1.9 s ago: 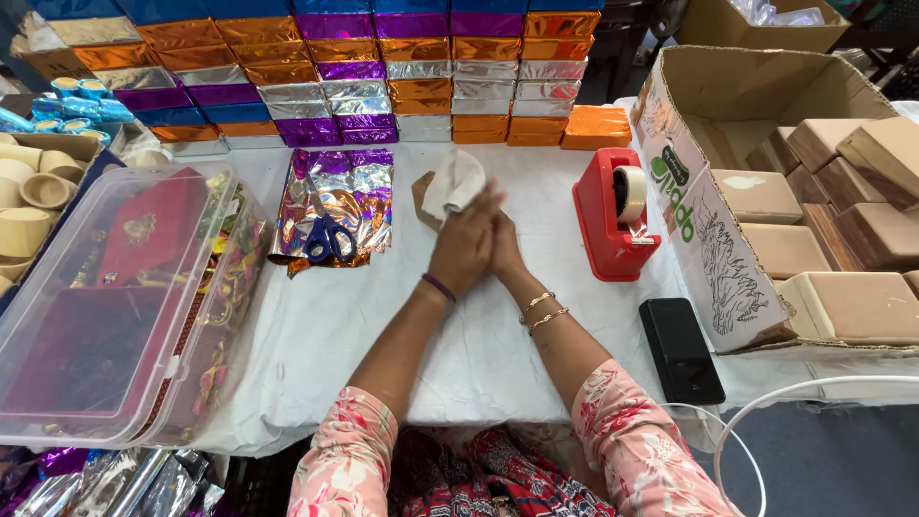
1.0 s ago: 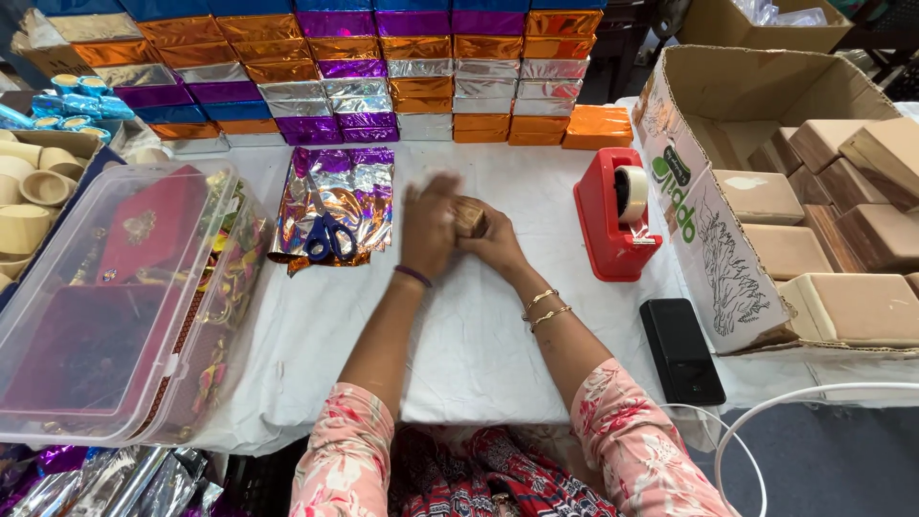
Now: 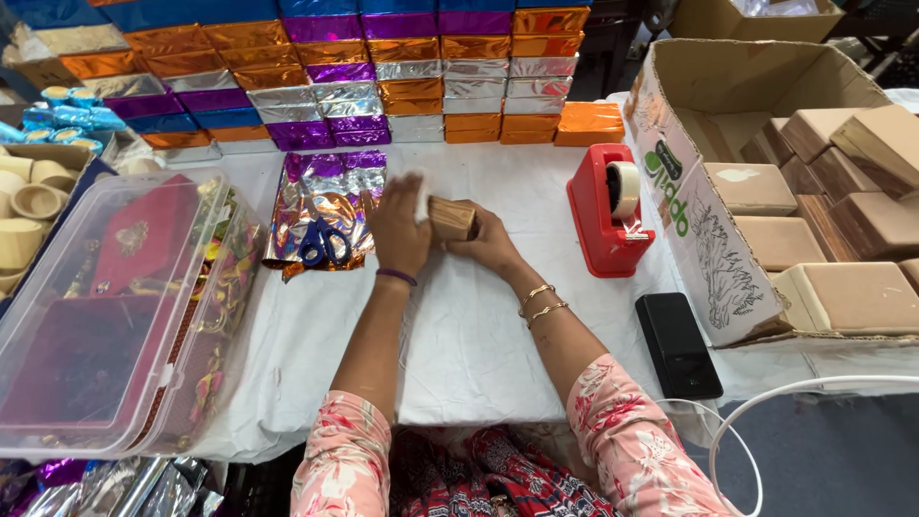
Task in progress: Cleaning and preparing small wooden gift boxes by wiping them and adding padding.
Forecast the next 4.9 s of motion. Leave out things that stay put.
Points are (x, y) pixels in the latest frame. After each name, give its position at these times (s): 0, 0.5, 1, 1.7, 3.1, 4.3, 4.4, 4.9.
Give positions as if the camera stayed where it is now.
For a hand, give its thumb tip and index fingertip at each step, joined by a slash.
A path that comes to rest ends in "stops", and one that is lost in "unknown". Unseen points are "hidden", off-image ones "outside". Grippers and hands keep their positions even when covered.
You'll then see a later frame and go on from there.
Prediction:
small wooden box: (451, 221) (452, 221) (461, 223) (465, 228) (461, 221) (478, 179) (476, 178) (490, 185)
white wiping cloth: (421, 201) (425, 190) (442, 198) (456, 202) (439, 194) (445, 191) (438, 180) (453, 175)
left hand: (425, 215)/(420, 179) (429, 206)/(419, 184) (448, 215)/(442, 190) (460, 216)/(456, 195) (449, 211)/(451, 190) (451, 203)/(440, 173) (448, 204)/(435, 171) (470, 209)/(462, 171)
right hand: (445, 247)/(445, 210) (450, 248)/(449, 211) (451, 248)/(449, 208) (454, 244)/(451, 222) (449, 246)/(451, 217) (506, 184)/(500, 177) (500, 188)/(482, 177) (508, 183)/(486, 181)

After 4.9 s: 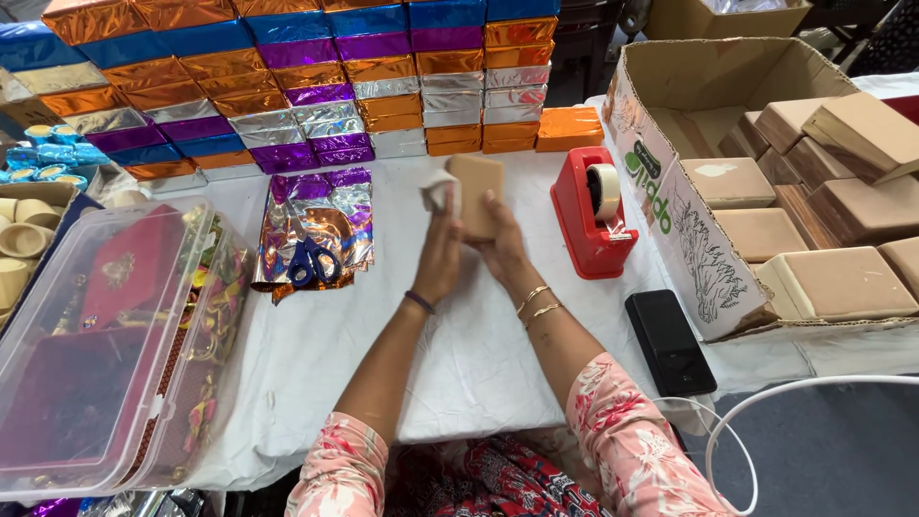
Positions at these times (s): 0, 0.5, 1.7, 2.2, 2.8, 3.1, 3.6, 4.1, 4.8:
small wooden box: (475, 197) (458, 208) (437, 214) (479, 194) (463, 197) (430, 228) (460, 210) (481, 189) (459, 194)
white wiping cloth: (438, 190) (417, 189) (428, 248) (426, 197) (434, 200) (374, 183) (428, 199) (462, 200) (445, 214)
left hand: (456, 222)/(447, 185) (435, 213)/(417, 179) (433, 213)/(389, 188) (430, 208)/(424, 200) (433, 219)/(438, 204) (383, 204)/(405, 201) (442, 215)/(423, 186) (480, 237)/(462, 200) (449, 226)/(422, 198)
right hand: (493, 194)/(472, 193) (474, 203)/(461, 202) (448, 220)/(453, 184) (497, 192)/(491, 183) (480, 196)/(471, 191) (445, 221)/(435, 206) (471, 206)/(461, 201) (495, 195)/(484, 187) (468, 200)/(475, 170)

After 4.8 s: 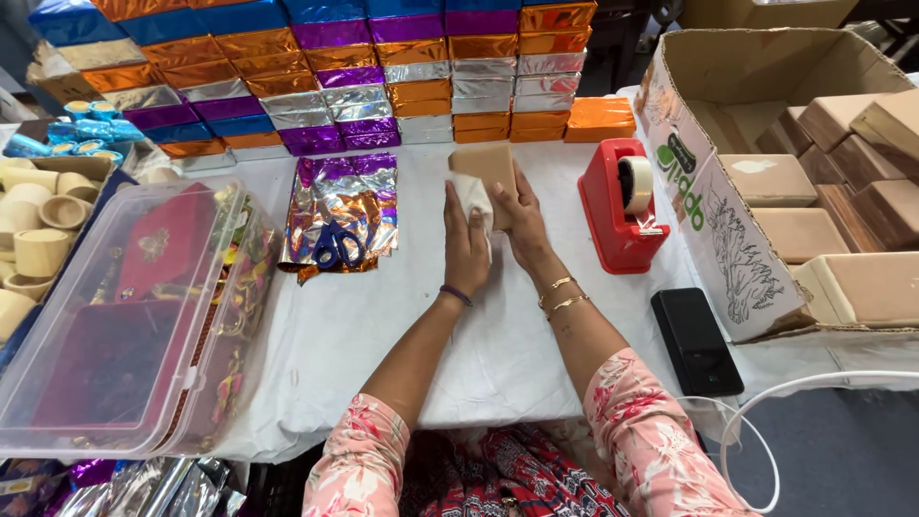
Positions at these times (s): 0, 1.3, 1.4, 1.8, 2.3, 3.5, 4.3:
small wooden box: (487, 180) (453, 212) (463, 201) (463, 205) (495, 185) (449, 208) (458, 215)
white wiping cloth: (472, 200) (419, 201) (435, 199) (430, 199) (479, 214) (419, 212) (437, 203)
left hand: (476, 212)/(449, 183) (408, 198)/(410, 185) (430, 202)/(424, 190) (435, 199)/(420, 185) (477, 217)/(463, 199) (400, 195)/(428, 179) (451, 206)/(446, 190)
right hand: (497, 186)/(504, 156) (455, 219)/(462, 177) (467, 208)/(479, 171) (465, 215)/(476, 174) (506, 188)/(517, 160) (463, 204)/(459, 180) (440, 257)/(460, 173)

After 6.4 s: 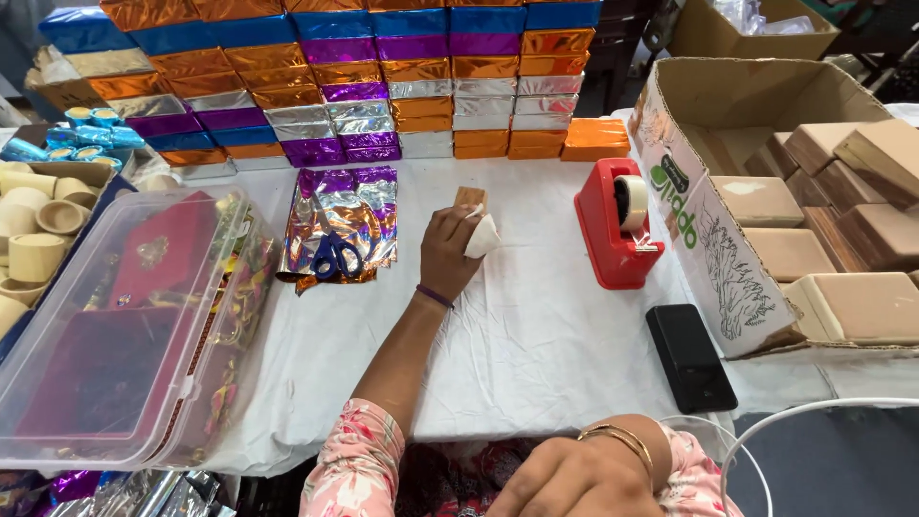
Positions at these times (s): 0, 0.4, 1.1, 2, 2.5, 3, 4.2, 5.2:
small wooden box: (468, 207) (473, 210) (489, 224) (456, 216) (452, 210) (456, 233) (456, 253) hidden
white wiping cloth: (482, 234) (458, 216) (478, 219) (481, 247) (473, 235) hidden (471, 183) (479, 198)
left hand: (485, 238)/(482, 215) (473, 217)/(457, 194) (487, 229)/(486, 201) (477, 236)/(474, 215) (493, 252)/(496, 232) outside (483, 191)/(459, 164) (489, 210)/(458, 176)

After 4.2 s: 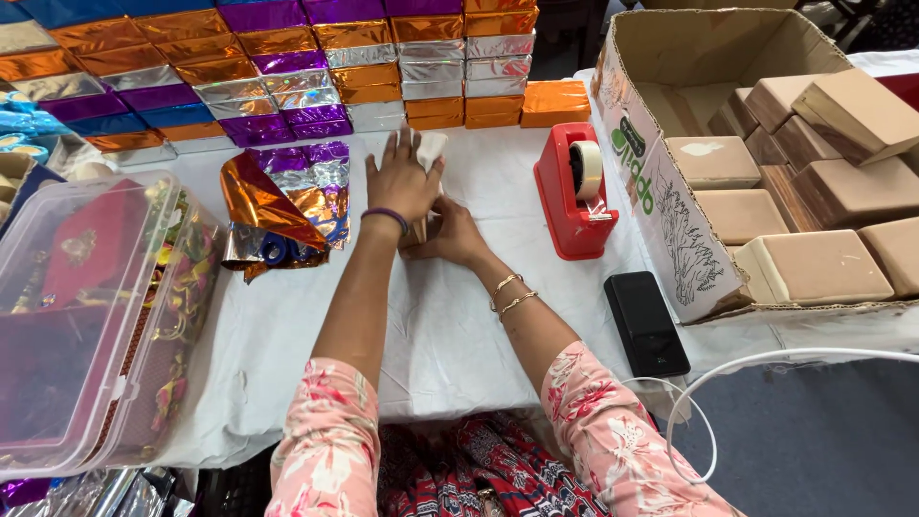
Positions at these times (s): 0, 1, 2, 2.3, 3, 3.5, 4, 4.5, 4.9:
small wooden box: (418, 227) hidden (409, 178) (409, 183) (411, 195) (412, 204) (445, 160) (451, 166) (449, 172)
white wiping cloth: (429, 152) (438, 168) (440, 204) (430, 178) (438, 180) (424, 160) (432, 178) (409, 144) (423, 159)
left hand: (442, 161)/(416, 133) (448, 181)/(415, 146) (441, 223)/(412, 172) (435, 191)/(404, 150) (441, 199)/(418, 149) (424, 138)/(413, 136) (425, 177)/(422, 152) (437, 168)/(411, 124) (429, 181)/(413, 137)
right hand: (408, 255)/(419, 200) (429, 204)/(423, 198) (419, 212)/(422, 182) (416, 234)/(423, 186) (432, 195)/(421, 180) (409, 239)/(426, 183) (451, 174)/(441, 158) (475, 160)/(445, 155) (470, 168)/(445, 162)

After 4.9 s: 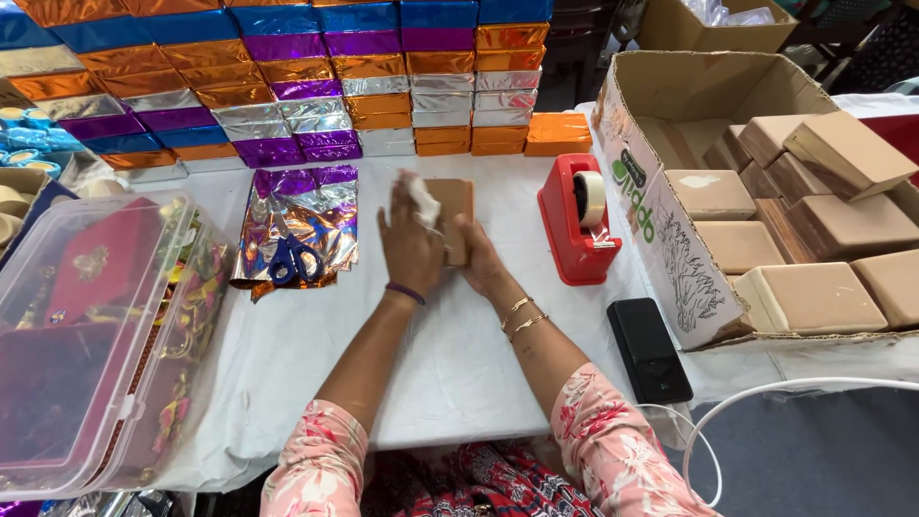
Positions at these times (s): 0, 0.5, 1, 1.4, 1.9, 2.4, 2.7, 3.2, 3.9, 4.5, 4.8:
small wooden box: (449, 215) (470, 207) (464, 209) (438, 226) (474, 205) (434, 237) (451, 216) (447, 221) (461, 215) (454, 216) (436, 229)
white wiping cloth: (424, 203) (432, 216) (426, 228) (401, 217) (439, 236) (387, 209) (417, 221) (407, 214) (429, 225) (424, 232) (401, 229)
left hand: (430, 224)/(414, 181) (446, 216)/(443, 207) (450, 218)/(448, 230) (424, 205)/(428, 220) (456, 224)/(450, 241) (408, 200)/(416, 200) (443, 214)/(439, 216) (420, 211)/(421, 198) (460, 223)/(454, 223) (445, 220)/(445, 218) (421, 214)/(430, 212)
right hand: (471, 213)/(446, 205) (484, 205)/(474, 187) (478, 205)/(467, 191) (451, 224)/(448, 199) (479, 203)/(477, 192) (434, 235)/(435, 209) (461, 214)/(462, 198) (462, 214)/(453, 201) (476, 207)/(468, 200) (462, 211)/(462, 193) (451, 220)/(450, 199)

